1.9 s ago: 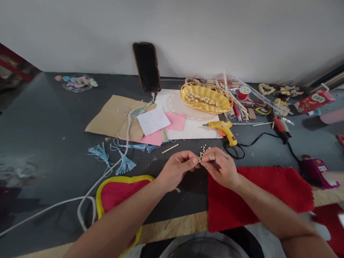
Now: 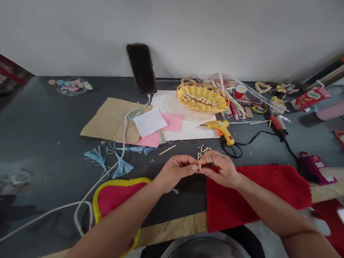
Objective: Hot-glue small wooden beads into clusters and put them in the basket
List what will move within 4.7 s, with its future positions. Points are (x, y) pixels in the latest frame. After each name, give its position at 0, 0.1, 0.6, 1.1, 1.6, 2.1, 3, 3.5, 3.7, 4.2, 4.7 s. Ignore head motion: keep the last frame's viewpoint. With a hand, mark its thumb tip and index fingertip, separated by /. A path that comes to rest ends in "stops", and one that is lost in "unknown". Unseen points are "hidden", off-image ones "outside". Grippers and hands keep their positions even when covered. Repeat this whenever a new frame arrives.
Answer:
yellow hot glue gun: (220, 128) (220, 128) (220, 128) (220, 127) (220, 127) (240, 119) (222, 145) (219, 147) stops
small wooden bead cluster: (199, 166) (199, 166) (200, 165) (193, 157) (190, 154) (188, 153) (185, 150) stops
left hand: (200, 168)/(198, 171) (200, 167)/(197, 172) (199, 167)/(199, 168) (193, 158)/(192, 161) (189, 156)/(189, 157) (187, 154)/(187, 156) (184, 151)/(184, 153) stops
right hand: (201, 171)/(199, 165) (200, 171)/(198, 165) (201, 169)/(198, 163) (227, 138)/(225, 136) (227, 138)/(228, 135) (245, 135)/(240, 129) (225, 155)/(214, 157) (221, 157)/(214, 160) stops

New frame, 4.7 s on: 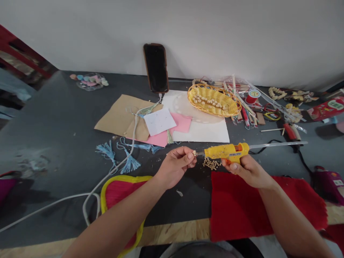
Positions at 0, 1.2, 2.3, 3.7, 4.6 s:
yellow hot glue gun: (230, 153) (230, 152) (229, 153) (226, 130) (226, 129)
small wooden bead cluster: (195, 153) (194, 153) (194, 152) (198, 157) (200, 158)
left hand: (194, 156)/(193, 157) (195, 155)/(193, 157) (194, 155)/(192, 156) (197, 159)/(195, 161) (200, 161)/(198, 162)
right hand: (230, 164)/(224, 166) (231, 164)/(227, 169) (230, 165)/(225, 167) (234, 143)/(230, 140) (224, 149)/(221, 151)

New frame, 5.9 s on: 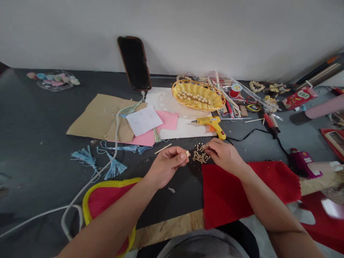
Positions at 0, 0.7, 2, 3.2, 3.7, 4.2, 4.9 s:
small wooden bead cluster: (188, 153) (187, 154) (191, 160) (193, 160) (195, 167) (196, 168) (195, 165)
left hand: (187, 155)/(186, 158) (188, 155)/(186, 158) (192, 160)/(191, 164) (193, 160)/(190, 165) (196, 167)/(192, 171) (197, 169)/(193, 173) (196, 166)/(194, 165)
right hand: (207, 150)/(206, 151) (204, 154)/(204, 157) (197, 161)/(195, 162) (199, 162)/(196, 157) (197, 168)/(194, 166) (198, 170)/(195, 167) (198, 169)/(195, 162)

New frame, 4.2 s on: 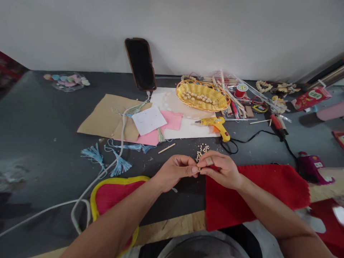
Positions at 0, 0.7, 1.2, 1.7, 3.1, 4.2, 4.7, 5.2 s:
yellow hot glue gun: (216, 124) (216, 124) (215, 124) (229, 119) (223, 152) stops
small wooden bead cluster: (199, 169) (198, 166) (195, 160) (194, 158) (187, 150) stops
left hand: (200, 170)/(196, 174) (199, 167)/(197, 166) (195, 160)/(194, 162) (193, 159)/(193, 160) (187, 152)/(186, 155) stops
right hand: (201, 171)/(198, 168) (201, 170)/(198, 163) (221, 132)/(223, 129) (231, 131)/(229, 129) (227, 160)/(220, 147) stops

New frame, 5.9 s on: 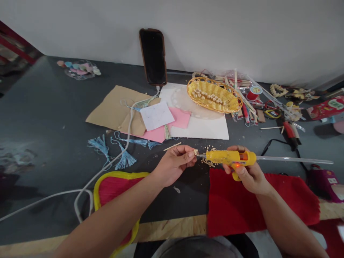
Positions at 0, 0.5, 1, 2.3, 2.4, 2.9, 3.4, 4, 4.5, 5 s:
yellow hot glue gun: (234, 159) (238, 148) (232, 125) (229, 127) stops
small wooden bead cluster: (196, 152) (194, 149) (197, 154) (198, 155) (198, 155) (197, 154) (198, 153) (201, 159) (202, 162) (203, 163)
yellow woven basket: (214, 96) (214, 96) (214, 96) (208, 89) stops
small wooden bead: hidden hidden hidden hidden hidden hidden hidden (212, 163) (205, 162) (205, 164)
left hand: (196, 154)/(194, 155) (195, 152)/(192, 154) (197, 156)/(196, 158) (198, 158)/(197, 158) (198, 158)/(197, 158) (198, 157)/(196, 158) (198, 156)/(195, 157) (202, 162)/(200, 163) (203, 163)/(202, 165) (204, 165)/(203, 165)
right hand: (238, 168)/(228, 153) (247, 149)/(235, 150) (230, 125)/(229, 130) (225, 107)/(222, 108) (223, 106)/(220, 107) (236, 118)/(232, 111) (223, 154)/(219, 154) (217, 164)/(215, 166) (208, 165)/(206, 165) (208, 165)/(208, 166)

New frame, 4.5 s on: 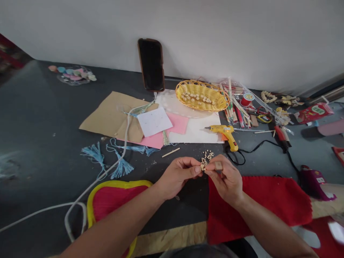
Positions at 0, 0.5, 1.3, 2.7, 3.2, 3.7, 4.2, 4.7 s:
left hand: (203, 169)/(203, 170) (204, 170)/(203, 171) (204, 171)/(203, 171) (206, 172)/(208, 172) (208, 169)/(208, 174) (209, 170)/(207, 176) (208, 171)/(205, 178) (205, 171)/(203, 179)

